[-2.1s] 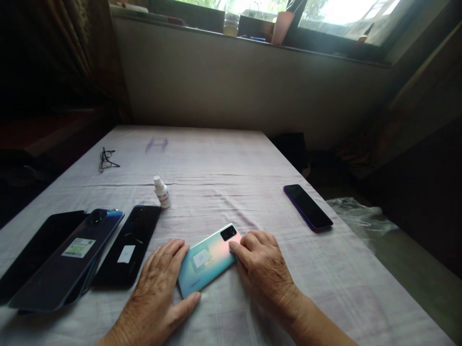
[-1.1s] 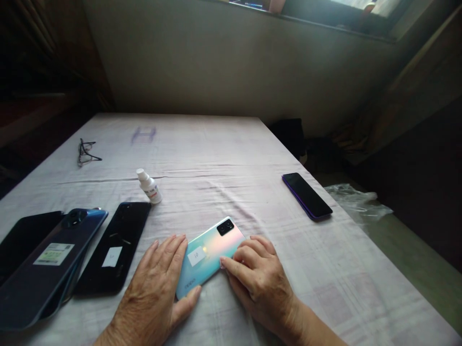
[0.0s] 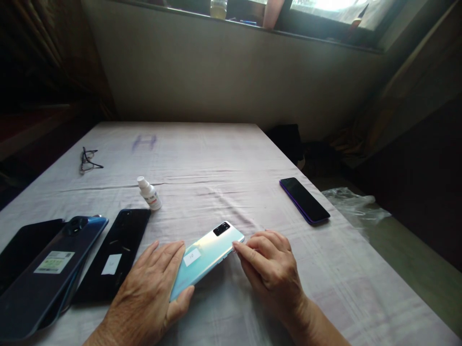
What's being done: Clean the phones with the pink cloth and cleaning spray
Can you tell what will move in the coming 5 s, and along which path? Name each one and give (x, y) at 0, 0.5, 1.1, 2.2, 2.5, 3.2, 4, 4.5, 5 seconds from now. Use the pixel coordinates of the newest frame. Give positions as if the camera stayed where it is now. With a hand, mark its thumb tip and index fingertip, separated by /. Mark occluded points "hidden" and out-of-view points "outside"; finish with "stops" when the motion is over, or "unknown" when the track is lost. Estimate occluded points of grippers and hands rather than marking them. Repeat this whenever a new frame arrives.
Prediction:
iridescent light blue phone: (204, 257) (204, 257) (205, 260) (204, 260) (204, 260) (208, 267) stops
left hand: (186, 280)/(190, 250) (188, 284)/(190, 249) (189, 288)/(188, 249) (189, 288)/(189, 248) (189, 288)/(189, 247) (185, 295)/(195, 253) stops
right hand: (244, 250)/(233, 245) (249, 246)/(237, 240) (246, 247)/(237, 246) (238, 253)/(228, 252) (237, 251)/(229, 250) (241, 247)/(235, 249) (235, 253)/(229, 255) (247, 245)/(240, 246) (249, 247)/(241, 249)

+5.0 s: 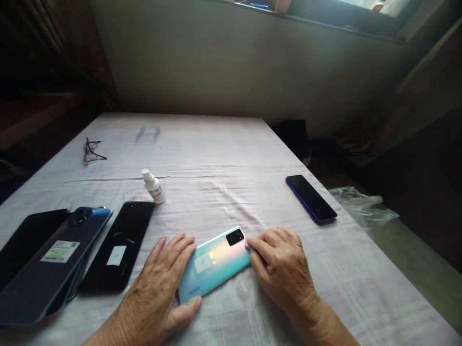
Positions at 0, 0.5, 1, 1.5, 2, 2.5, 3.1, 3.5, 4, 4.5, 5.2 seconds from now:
small pink cloth: (248, 245) (238, 250) (244, 247) (238, 251) (233, 252) (236, 250) (234, 252) (226, 249) (226, 248) (225, 247) (236, 235)
right hand: (254, 244)/(246, 245) (243, 251)/(236, 254) (249, 247)/(241, 249) (244, 250)/(236, 252) (238, 252)/(231, 254) (241, 250)/(234, 252) (240, 253)/(232, 255) (231, 251)/(223, 248) (230, 249)/(223, 246) (231, 247)/(223, 244) (239, 240)/(233, 236)

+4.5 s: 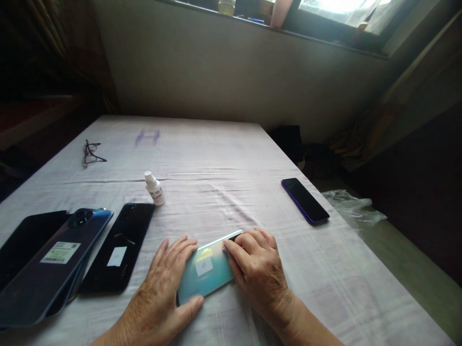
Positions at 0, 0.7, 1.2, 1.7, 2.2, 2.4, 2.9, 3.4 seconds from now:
small pink cloth: (224, 247) (234, 236) (244, 232) (236, 239) (241, 237) (240, 238) (240, 242) (231, 250)
right hand: (230, 247)/(222, 244) (238, 240)/(231, 237) (248, 234)/(240, 231) (240, 242)/(233, 239) (246, 238)/(238, 236) (244, 240)/(237, 237) (245, 245)/(237, 243) (236, 253)/(227, 250)

